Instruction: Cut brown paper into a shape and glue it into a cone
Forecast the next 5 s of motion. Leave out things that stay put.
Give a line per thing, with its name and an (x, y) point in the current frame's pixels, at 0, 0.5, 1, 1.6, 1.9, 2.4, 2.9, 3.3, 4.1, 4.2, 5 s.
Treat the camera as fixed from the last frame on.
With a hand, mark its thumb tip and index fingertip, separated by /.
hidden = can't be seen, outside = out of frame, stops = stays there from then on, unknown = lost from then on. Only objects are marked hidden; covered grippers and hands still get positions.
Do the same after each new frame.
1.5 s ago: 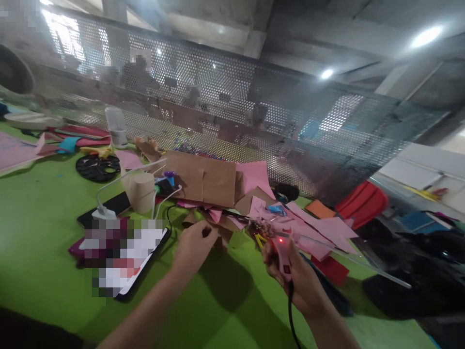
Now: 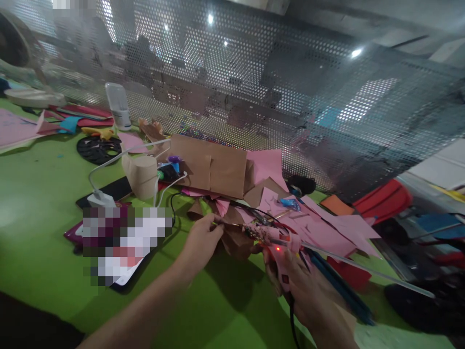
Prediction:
left hand: (223, 227)/(227, 228) (230, 229)/(236, 224) (228, 224)/(229, 229) (225, 223)/(224, 230) (225, 223)/(224, 230) (225, 222)/(223, 230) (226, 223)/(224, 231) (224, 222)/(223, 229) stops
right hand: (281, 247)/(263, 261) (284, 245)/(267, 256) (283, 246)/(269, 264) (276, 252)/(270, 268) (273, 254)/(276, 271) (271, 257)/(268, 273) (273, 257)/(270, 274) (274, 256)/(272, 276) (277, 260)/(265, 269) (276, 261)/(265, 269) (274, 261)/(268, 273)

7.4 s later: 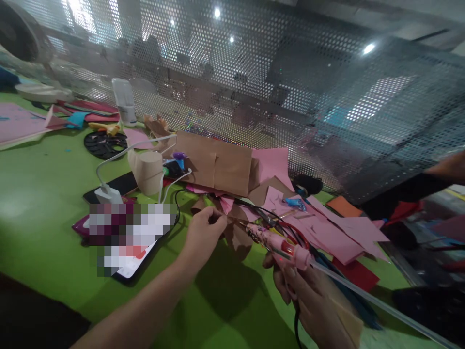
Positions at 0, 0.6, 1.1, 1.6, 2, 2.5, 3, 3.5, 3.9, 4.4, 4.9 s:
pink hot glue gun: (282, 249) (283, 248) (283, 248) (284, 248) (285, 248) (283, 246) (289, 244) (287, 243) (291, 243) stops
right hand: (282, 259)/(271, 267) (279, 258)/(270, 265) (281, 260)/(274, 271) (281, 262)/(279, 275) (279, 260)/(276, 273) (279, 255)/(279, 276) (281, 254)/(277, 270) (283, 252)/(276, 264) (285, 251)/(280, 265) (292, 251)/(282, 265) (289, 255)/(282, 269)

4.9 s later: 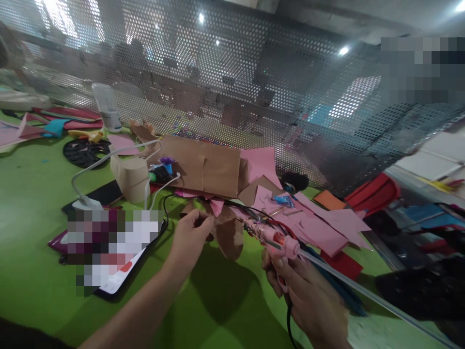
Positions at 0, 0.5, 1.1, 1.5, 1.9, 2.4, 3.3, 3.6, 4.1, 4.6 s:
pink hot glue gun: (277, 242) (278, 242) (271, 247) (267, 249) (267, 250) (267, 249) (309, 246) (308, 260) (304, 292) (322, 287)
brown paper cone piece: (229, 235) (229, 235) (239, 238) (240, 244) (239, 245) (239, 245) (221, 219) (225, 224) (236, 230) (238, 223)
left hand: (214, 218)/(213, 225) (215, 217)/(213, 224) (224, 225)/(227, 225) (226, 226)/(230, 227) (226, 228)/(231, 229) (225, 226)/(230, 228) (204, 210)/(202, 210) (210, 213)/(207, 213) (218, 221)/(216, 222) (223, 226)/(221, 223)
right hand: (274, 253)/(270, 268) (273, 252)/(269, 267) (268, 257)/(263, 270) (266, 261)/(261, 272) (265, 264)/(263, 278) (265, 262)/(263, 277) (304, 244)/(284, 249) unknown

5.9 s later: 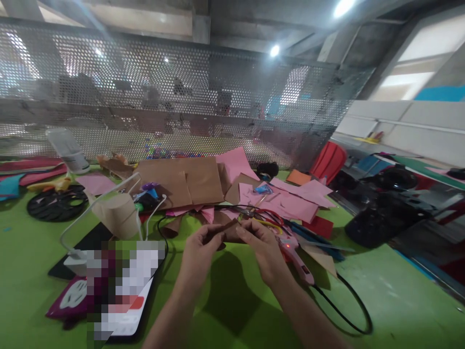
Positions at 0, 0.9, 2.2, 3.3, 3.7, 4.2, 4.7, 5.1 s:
brown paper cone piece: (232, 233) (240, 240) (250, 247) (254, 247) (249, 248) (246, 251) (247, 251) (257, 245)
left hand: (227, 233)/(226, 228) (230, 234)/(232, 230) (235, 239)/(234, 237) (239, 242)/(234, 236) (231, 239)/(228, 240) (228, 244)/(226, 240) (227, 242)/(223, 240) (237, 239)/(232, 238)
right hand: (239, 227)/(240, 234) (249, 237)/(246, 235) (248, 240)/(254, 226) (250, 239)/(257, 227) (251, 240)/(254, 230) (239, 245)/(244, 238) (243, 245)/(245, 238) (252, 240)/(255, 228)

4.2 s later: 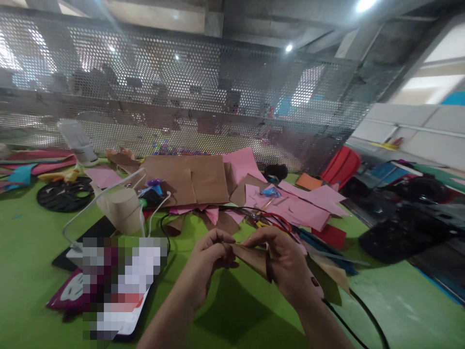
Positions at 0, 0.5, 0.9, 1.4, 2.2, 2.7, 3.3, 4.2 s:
brown paper cone piece: (252, 258) (253, 258) (264, 253) (268, 260) (267, 266) (262, 266) (261, 266) (239, 234)
left hand: (233, 249)/(231, 244) (232, 247)/(227, 244) (243, 245)/(238, 243) (246, 250)/(238, 247) (243, 248)/(238, 242) (241, 244)/(235, 239) (238, 242)/(234, 237) (223, 228)/(221, 239)
right hand: (245, 251)/(250, 244) (249, 251)/(251, 244) (259, 247)/(263, 234) (255, 247)/(258, 242) (252, 252)/(254, 246) (247, 252)/(247, 245) (248, 250)/(247, 244) (262, 232)/(258, 238)

